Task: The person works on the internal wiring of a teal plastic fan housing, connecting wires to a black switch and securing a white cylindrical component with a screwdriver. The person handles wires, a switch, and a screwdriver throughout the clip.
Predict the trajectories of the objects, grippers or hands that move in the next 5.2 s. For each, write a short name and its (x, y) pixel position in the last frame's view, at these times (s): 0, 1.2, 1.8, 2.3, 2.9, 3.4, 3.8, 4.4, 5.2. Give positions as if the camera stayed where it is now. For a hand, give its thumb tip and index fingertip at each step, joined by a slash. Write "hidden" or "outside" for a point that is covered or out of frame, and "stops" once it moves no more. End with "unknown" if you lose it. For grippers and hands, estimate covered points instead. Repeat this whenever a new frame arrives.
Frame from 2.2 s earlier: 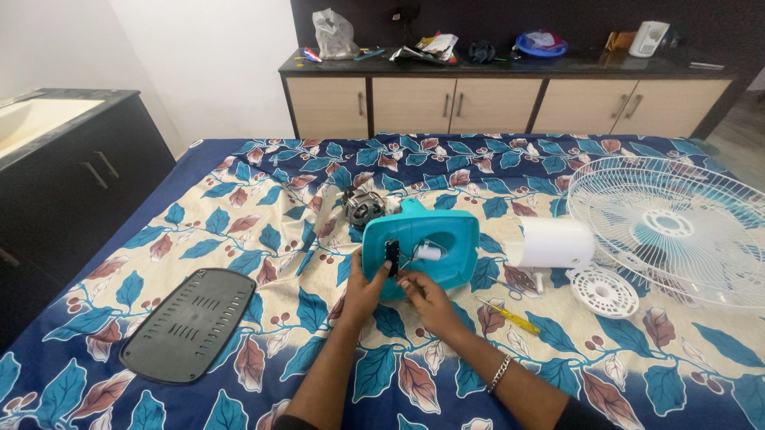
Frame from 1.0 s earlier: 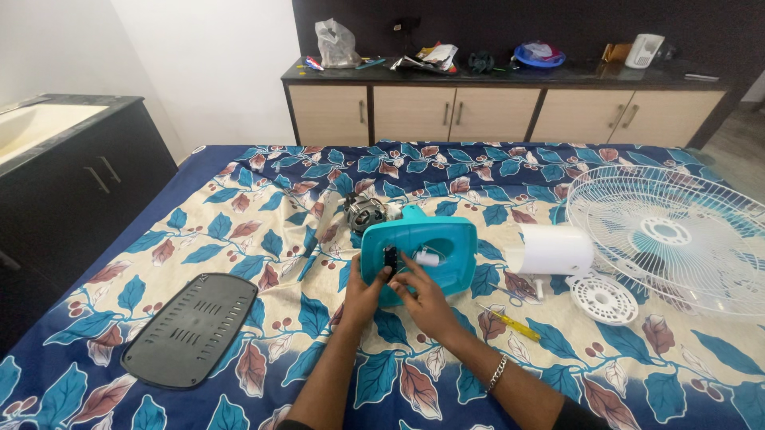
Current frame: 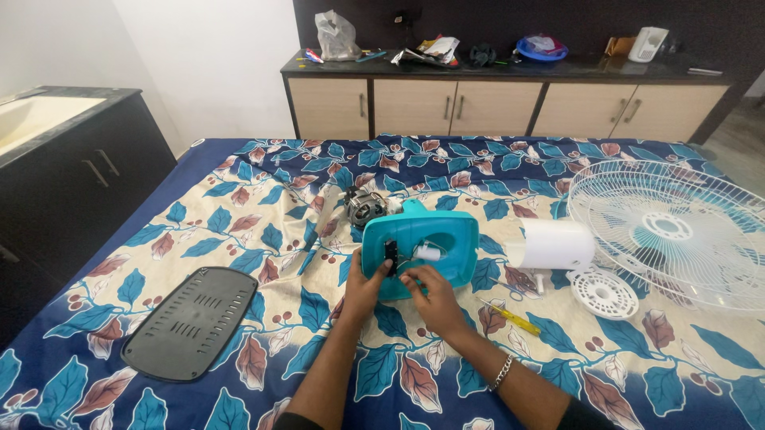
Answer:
right hand: (403, 279)/(403, 275) (405, 279)/(401, 268) (396, 253)/(396, 246) (397, 250)/(396, 244) (400, 255)/(401, 246) (397, 255)/(397, 246) (393, 254)/(396, 246) stops

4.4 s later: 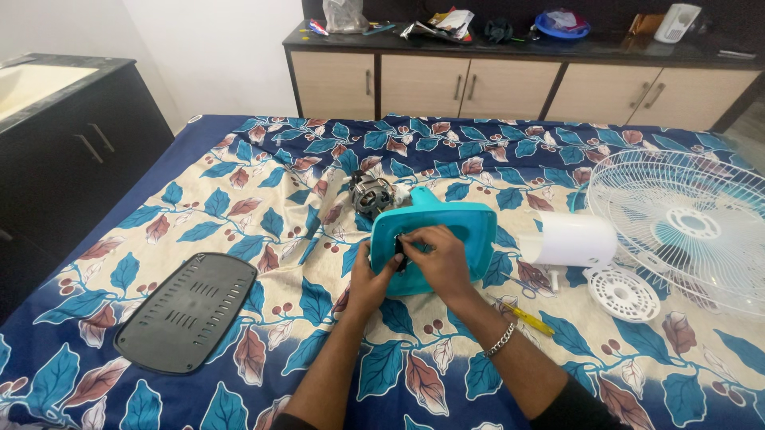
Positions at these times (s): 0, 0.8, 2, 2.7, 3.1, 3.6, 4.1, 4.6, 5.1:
yellow screwdriver: (525, 318) (525, 318) (525, 318) (525, 318) (525, 318) (525, 318) (525, 318) (521, 314) (447, 252)
left hand: (400, 256)/(388, 245) (399, 256)/(387, 245) (399, 257)/(386, 247) (398, 257)/(386, 247) (399, 257)/(386, 246) (399, 257)/(386, 247) (399, 258)/(385, 246) (395, 259)/(369, 233) (398, 261)/(391, 239)
right hand: (404, 246)/(404, 238) (400, 242)/(405, 233) (399, 245)/(408, 234) (402, 244)/(406, 238) (399, 244)/(409, 236) (400, 242)/(405, 239) (471, 269)/(483, 266) (510, 318)/(515, 308) (448, 261)/(442, 243)

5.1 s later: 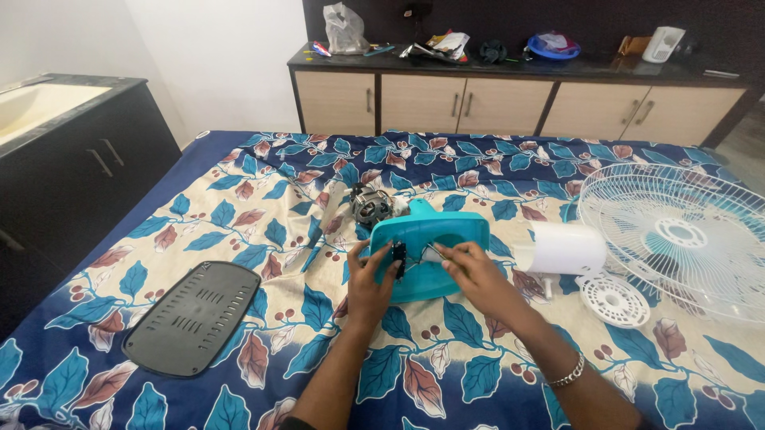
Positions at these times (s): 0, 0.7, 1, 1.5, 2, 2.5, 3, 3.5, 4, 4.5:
yellow screwdriver: (442, 254) (413, 252) (411, 253) (406, 252) (415, 263) (404, 258) (405, 254) stops
right hand: (444, 265)/(438, 248) (421, 271)/(416, 257) (419, 273)/(414, 258) (411, 267)/(412, 256) (411, 271)/(417, 257) (410, 281)/(395, 266) (412, 278)/(400, 260) (401, 290)/(393, 268) (401, 288)/(380, 272) (401, 277)/(389, 258)

